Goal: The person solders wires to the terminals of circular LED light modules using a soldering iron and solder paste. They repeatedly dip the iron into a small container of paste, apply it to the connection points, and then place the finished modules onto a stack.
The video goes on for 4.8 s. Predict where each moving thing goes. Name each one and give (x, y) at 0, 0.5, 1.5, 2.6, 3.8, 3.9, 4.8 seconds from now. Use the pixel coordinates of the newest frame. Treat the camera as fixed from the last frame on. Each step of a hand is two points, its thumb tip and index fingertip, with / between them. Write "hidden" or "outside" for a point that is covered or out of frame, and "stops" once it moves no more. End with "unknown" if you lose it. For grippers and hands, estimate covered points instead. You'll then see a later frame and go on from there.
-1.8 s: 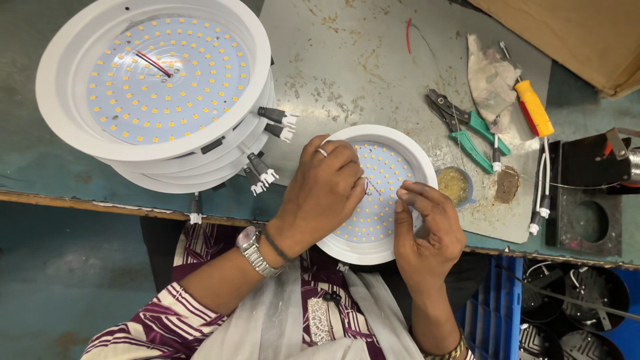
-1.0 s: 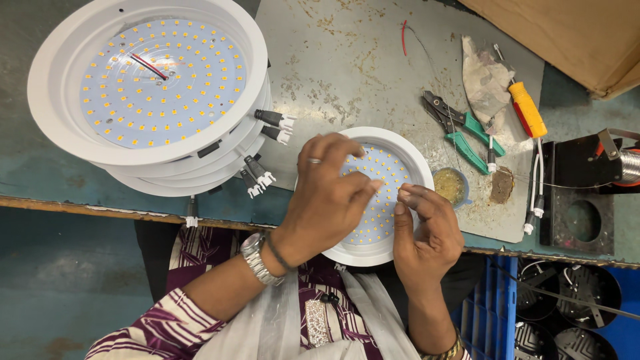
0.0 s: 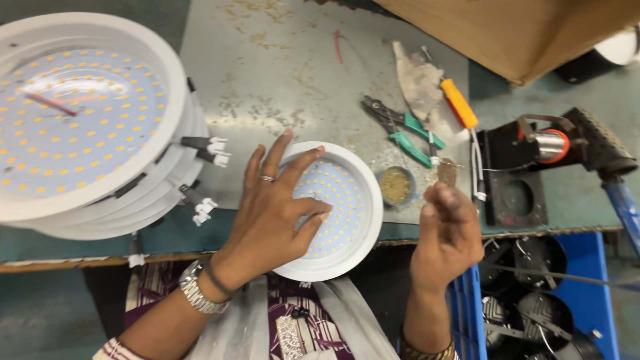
round white LED light module: (315, 211) (322, 208) (316, 210) (322, 202) (324, 201) (326, 201) (319, 205)
small blue cup of solder paste: (396, 186) (396, 186) (353, 217) (346, 213) (431, 182) (435, 176) (422, 173)
left hand: (320, 220)/(325, 214) (329, 222)/(330, 217) (314, 218)/(308, 217) (318, 211)/(316, 210) (317, 209)/(310, 211) (316, 207)/(308, 209) (311, 211)/(301, 210)
right hand: (425, 204)/(440, 191) (403, 203)/(435, 167) (357, 245)/(397, 174) (357, 240)/(393, 149) (428, 209)/(524, 149) (428, 196)/(516, 150) outside

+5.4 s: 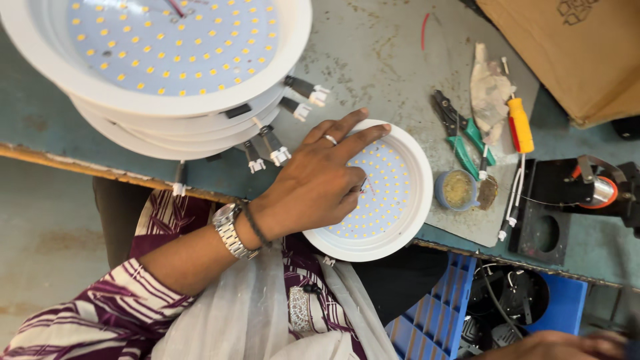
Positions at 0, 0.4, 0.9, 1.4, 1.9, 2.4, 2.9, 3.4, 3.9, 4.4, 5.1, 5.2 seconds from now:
round white LED light module: (363, 190) (365, 189) (364, 189) (365, 188) (366, 189) (367, 188) (366, 189) (366, 189) (366, 188) (365, 189) (353, 187) (338, 176)
blue-handled soldering iron: (565, 258) (485, 259) (479, 252) (486, 251) (488, 252) (487, 245) (483, 245) (487, 247) (485, 244) (500, 249) (497, 283) (461, 285)
left hand: (349, 190)/(343, 193) (355, 188)/(346, 193) (352, 186)/(344, 192) (357, 188)/(347, 194) (355, 186)/(346, 192) (356, 188)/(348, 192) (354, 186)/(347, 191) (356, 189)/(347, 193) (355, 187)/(347, 191) (352, 189)/(345, 192) (344, 189)/(340, 186) (330, 179)/(321, 177)
right hand: (634, 341)/(626, 347) (497, 251)/(495, 255) (487, 241)/(481, 252) (499, 243)/(491, 250) (503, 241)/(493, 250) (503, 234)/(506, 241) (498, 237)/(507, 241) (505, 237)/(496, 246) (504, 234)/(499, 242) (526, 242)/(511, 250) (523, 301)/(520, 290) (464, 304)/(473, 287)

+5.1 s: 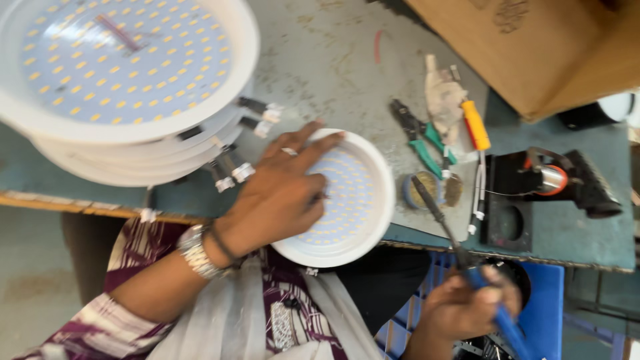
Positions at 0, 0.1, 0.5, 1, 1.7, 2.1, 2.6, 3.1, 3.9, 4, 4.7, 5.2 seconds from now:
round white LED light module: (326, 197) (311, 188) (300, 184) (313, 193) (315, 193) (333, 204) (335, 203) (336, 203) (335, 203) (335, 203) (332, 204) (327, 199)
blue-handled soldering iron: (474, 275) (441, 282) (386, 275) (400, 293) (408, 295) (486, 297) (449, 258) (453, 259) (451, 255) (457, 258) (474, 248) (482, 244)
left hand: (317, 200)/(313, 197) (303, 190)/(293, 190) (292, 192)/(284, 192) (308, 198)/(299, 195) (308, 197)/(298, 194) (321, 204)/(315, 205) (325, 204)/(316, 207) (326, 205)/(319, 206) (325, 203)/(317, 206) (327, 203)/(318, 206) (321, 207)/(326, 202) (302, 249)/(284, 234)
right hand: (499, 289)/(496, 279) (445, 300)/(452, 283) (368, 277)/(376, 279) (382, 289)/(392, 289) (388, 295)/(397, 293) (500, 336)/(498, 303) (454, 248)/(449, 251) (455, 251)/(458, 251) (452, 243)/(452, 248) (458, 246)/(457, 250) (491, 267)/(501, 249) (491, 272)/(495, 248)

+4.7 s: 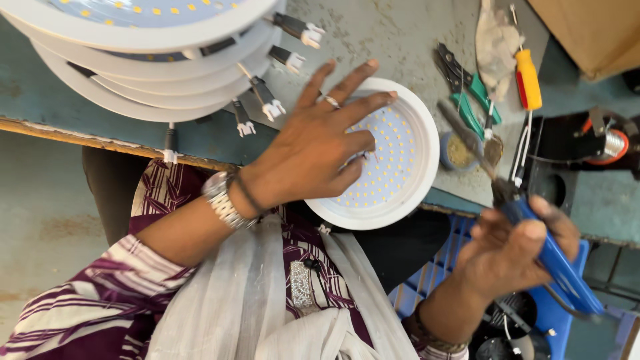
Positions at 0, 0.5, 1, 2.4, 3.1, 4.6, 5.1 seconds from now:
round white LED light module: (367, 154) (360, 150) (368, 123) (356, 127) (344, 138) (358, 127) (359, 130)
small blue cup of solder paste: (459, 151) (459, 151) (459, 151) (459, 151) (459, 151) (477, 164) (480, 168)
blue-handled soldering iron: (520, 212) (529, 208) (491, 179) (514, 206) (577, 257) (559, 172) (570, 177)
left hand: (354, 157)/(360, 152) (331, 201)/(312, 186) (355, 63)/(392, 43) (351, 133)/(358, 135) (352, 148)/(346, 136) (369, 136)/(366, 135) (364, 142)/(349, 145)
right hand: (540, 232)/(552, 215) (537, 238)/(542, 214) (479, 211)/(495, 182) (486, 235)/(514, 219) (572, 286)/(593, 265) (450, 178)/(536, 181) (456, 185)/(550, 190)

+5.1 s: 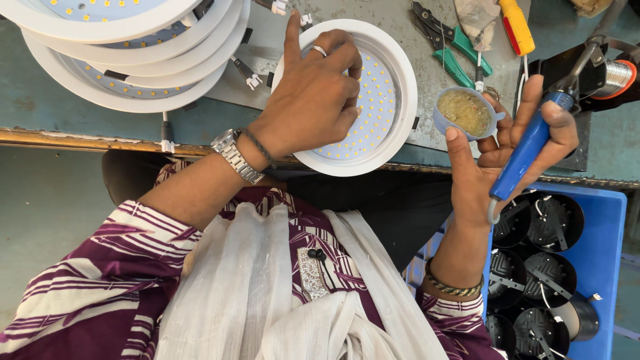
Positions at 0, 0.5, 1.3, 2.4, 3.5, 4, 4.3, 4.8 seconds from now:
round white LED light module: (345, 98) (347, 96) (350, 101) (352, 101) (348, 103) (346, 103) (337, 115) (341, 116)
small blue cup of solder paste: (465, 114) (454, 108) (394, 119) (384, 114) (442, 72) (431, 80) stops
blue-handled soldering iron: (555, 104) (552, 88) (454, 83) (435, 76) (512, 54) (442, 118) (437, 136) (445, 143)
left hand: (352, 110)/(338, 114) (345, 116)/(347, 111) (345, 110)/(343, 109) (350, 112)/(348, 108) (340, 106)/(333, 110) (339, 103)/(333, 105) (332, 118)/(327, 120) (327, 124)/(321, 127)
right hand: (446, 136)/(536, 121) (436, 132)/(534, 110) (390, 147)/(441, 92) (379, 140)/(421, 86) (426, 91)/(492, 61) (395, 152)/(436, 128) (386, 165)/(424, 146) (430, 175)/(453, 149)

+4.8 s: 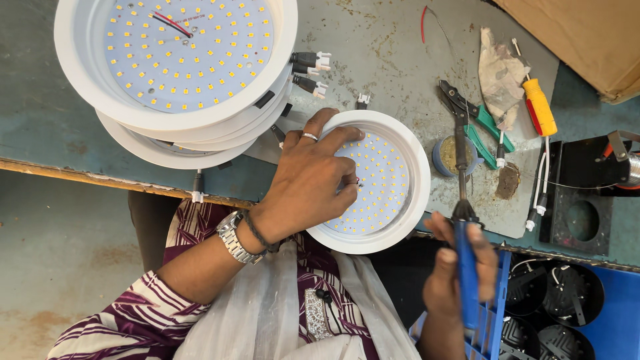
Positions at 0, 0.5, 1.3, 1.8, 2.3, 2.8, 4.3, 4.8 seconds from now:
round white LED light module: (362, 182) (366, 180) (363, 178) (364, 179) (363, 179) (362, 179) (4, 71) outside
blue-handled soldering iron: (464, 222) (488, 250) (479, 238) (483, 239) (488, 239) (497, 241) hidden hidden
left hand: (347, 188)/(342, 190) (351, 187)/(345, 186) (348, 184)/(344, 184) (349, 184)/(346, 183) (349, 185)/(346, 185) (348, 184)/(344, 185) outside outside
right hand: (446, 251)/(471, 228) (491, 244)/(494, 240) (469, 224)/(479, 223) (474, 224)/(484, 224) (481, 225)/(488, 227) (493, 228)/(498, 228) (389, 134)/(408, 124) unknown

